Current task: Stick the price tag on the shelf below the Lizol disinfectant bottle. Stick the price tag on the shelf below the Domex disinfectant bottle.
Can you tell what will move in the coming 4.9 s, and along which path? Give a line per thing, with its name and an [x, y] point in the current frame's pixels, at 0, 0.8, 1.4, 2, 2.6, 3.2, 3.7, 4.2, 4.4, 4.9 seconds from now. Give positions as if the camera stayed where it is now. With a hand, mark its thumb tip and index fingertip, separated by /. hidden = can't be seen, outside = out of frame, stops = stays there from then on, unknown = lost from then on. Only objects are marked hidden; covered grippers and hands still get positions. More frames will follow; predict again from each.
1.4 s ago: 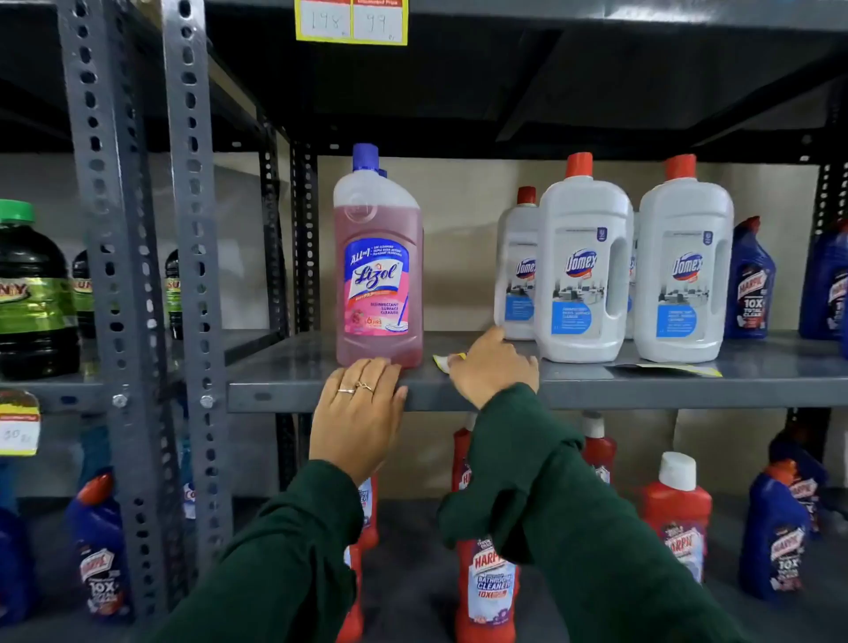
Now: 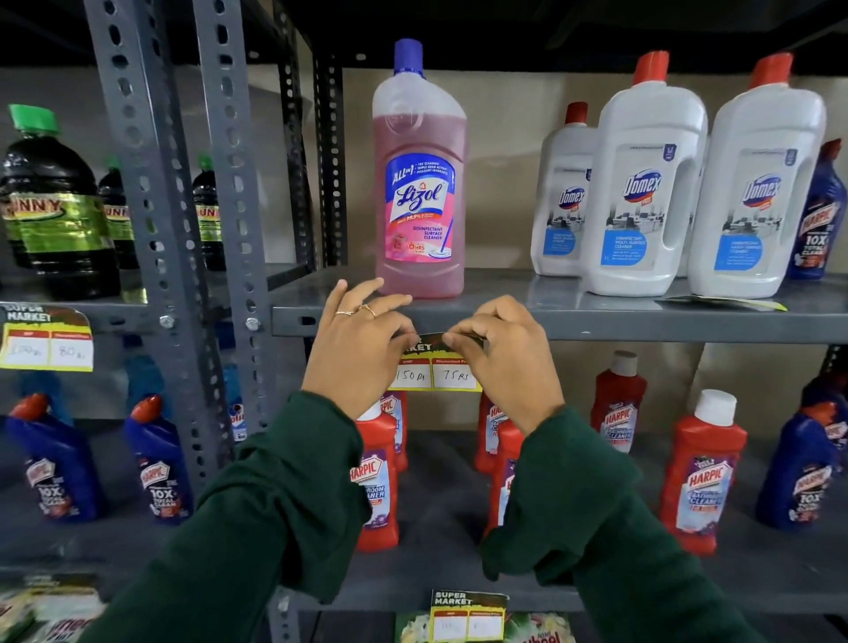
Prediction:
yellow price tag marked 150/75: [432, 365] [425, 343] stops
yellow price tag marked 200/160: [726, 304] [726, 304] [726, 304] [726, 304] [685, 303] [736, 316] [715, 366] [707, 355] [702, 351] [699, 349]
left hand: [408, 334]/[408, 346] [411, 308]/[404, 316] [417, 304]/[417, 304] [368, 294]/[400, 283] [657, 314]/[643, 323] [718, 286]/[684, 255] [721, 340]/[708, 343] [727, 322]/[713, 330] [724, 311]/[706, 317] [727, 308]/[693, 312]
right hand: [449, 335]/[453, 336] [445, 307]/[455, 316] [444, 306]/[465, 303] [498, 309]/[477, 302] [715, 288]/[711, 283] [764, 283]/[758, 267] [752, 340]/[747, 340] [751, 328]/[750, 335] [750, 316]/[751, 325] [748, 310]/[740, 311]

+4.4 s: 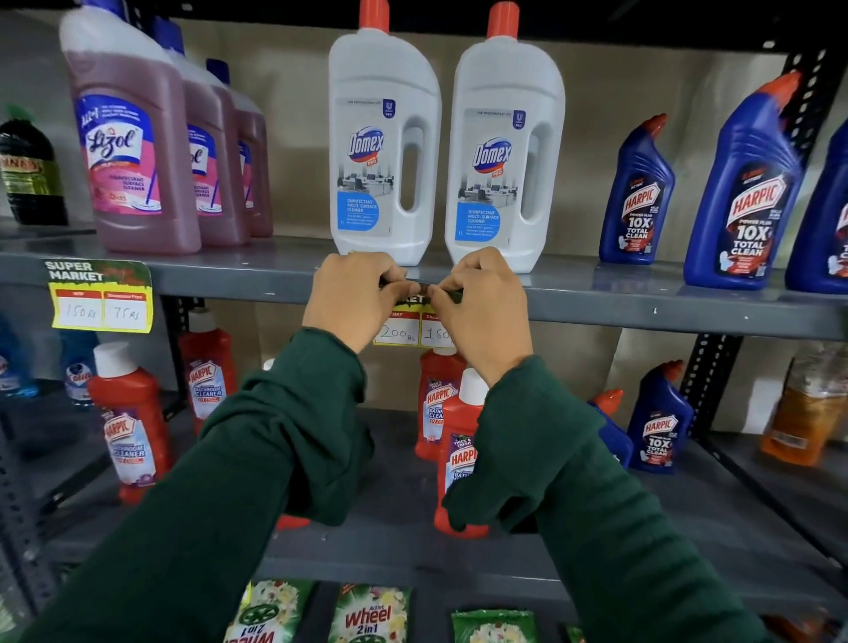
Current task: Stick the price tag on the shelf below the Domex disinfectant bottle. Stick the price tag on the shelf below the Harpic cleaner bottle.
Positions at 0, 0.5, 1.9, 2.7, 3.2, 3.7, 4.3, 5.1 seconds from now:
yellow price tag marked 200/160: [415, 322] [423, 321] [389, 318] stops
yellow price tag marked 120/100: hidden hidden hidden outside [846, 362] [835, 363] [827, 349] [822, 344]
left hand: [416, 279]/[403, 285] [407, 274]/[403, 280] [769, 303]/[725, 309] [829, 304]/[778, 282] [829, 328]/[810, 330] [827, 324]/[797, 330] [835, 305]/[800, 292] [774, 302]/[770, 290]
right hand: [435, 285]/[445, 296] [432, 278]/[454, 282] [838, 283]/[843, 252] outside outside outside outside/[844, 298] outside

